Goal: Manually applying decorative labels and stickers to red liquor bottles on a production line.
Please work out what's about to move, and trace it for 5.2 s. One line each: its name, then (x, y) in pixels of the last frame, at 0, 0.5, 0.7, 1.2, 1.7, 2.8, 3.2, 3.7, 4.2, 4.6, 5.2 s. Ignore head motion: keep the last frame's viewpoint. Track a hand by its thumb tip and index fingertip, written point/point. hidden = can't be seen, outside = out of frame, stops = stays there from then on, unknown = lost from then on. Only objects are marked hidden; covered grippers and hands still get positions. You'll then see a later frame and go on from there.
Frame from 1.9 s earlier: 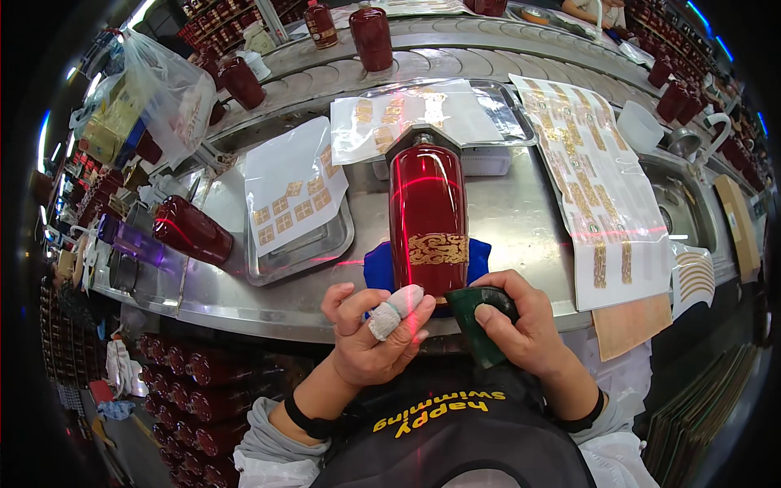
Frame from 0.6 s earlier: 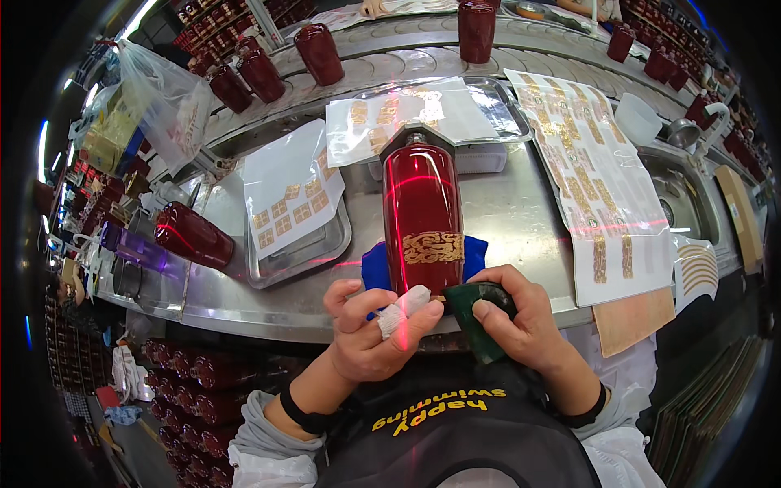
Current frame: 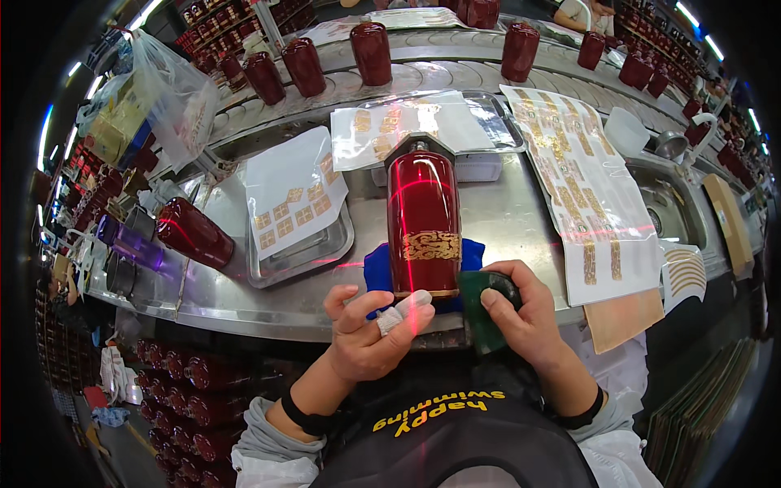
green rubber squeegee: (484, 307) (465, 302) (466, 303) (471, 300) (487, 296) (450, 273) (448, 254) (464, 190) (459, 274) (518, 249) (526, 242)
left hand: (404, 323)/(427, 312) (419, 299)/(414, 246) (423, 303)/(399, 240) (427, 295)/(402, 235) (427, 297)/(424, 245) (412, 314)/(412, 279) (415, 310)/(377, 250) (415, 315)/(388, 240) (423, 306)/(385, 232) (338, 237)/(331, 208) (340, 166)/(338, 150)
right hand: (483, 293)/(484, 271) (461, 291)/(470, 275) (463, 290)/(472, 276) (464, 291)/(473, 278) (484, 283)/(488, 272) (460, 277)/(449, 259) (448, 255)/(440, 233) (454, 195)/(454, 173) (474, 293)/(456, 264) (514, 245)/(521, 233) (520, 242)/(531, 233)

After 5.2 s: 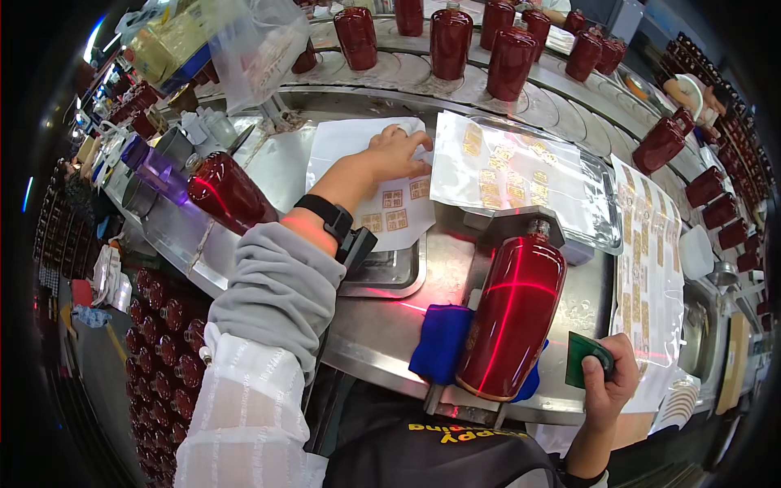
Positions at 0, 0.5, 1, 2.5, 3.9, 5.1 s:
green rubber squeegee: (587, 360) (579, 354) (584, 357) hidden (565, 312) (565, 306)
square gold character decal: hidden hidden (425, 156) (592, 300) (532, 306) (530, 304)
left hand: (424, 171)/(426, 150) (426, 165)/(416, 142) (427, 159)/(425, 149) (514, 345)/(514, 327) (521, 302)/(496, 231) (523, 301)/(494, 232)
right hand: (584, 359)/(595, 351) (577, 353)/(587, 345) (584, 358)/(592, 348) (604, 298)/(613, 294) (541, 300)/(552, 298) (532, 302)/(551, 293)

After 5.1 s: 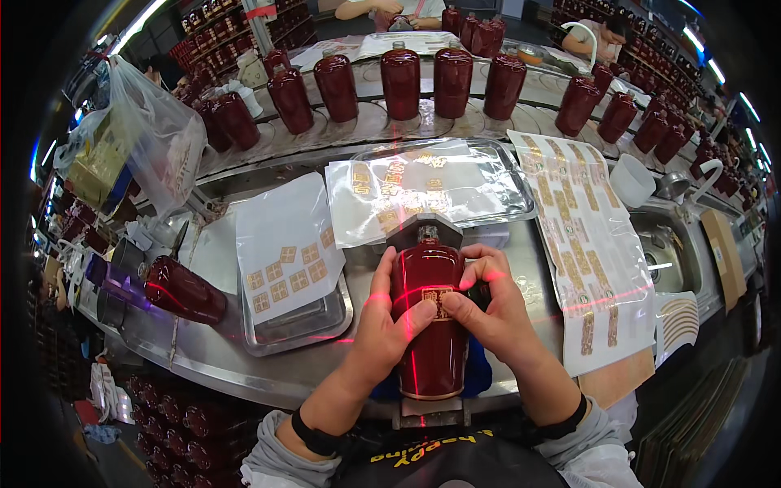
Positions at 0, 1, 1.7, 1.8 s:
green rubber squeegee: (480, 293) (481, 293) (500, 275) (497, 267)
left hand: (433, 303)/(396, 252) (408, 291)/(397, 251) (428, 302)/(399, 252) (428, 301)/(399, 252)
right hand: (444, 301)/(464, 286) (449, 296)/(464, 285) (462, 294)/(478, 262) (466, 292)/(481, 256)

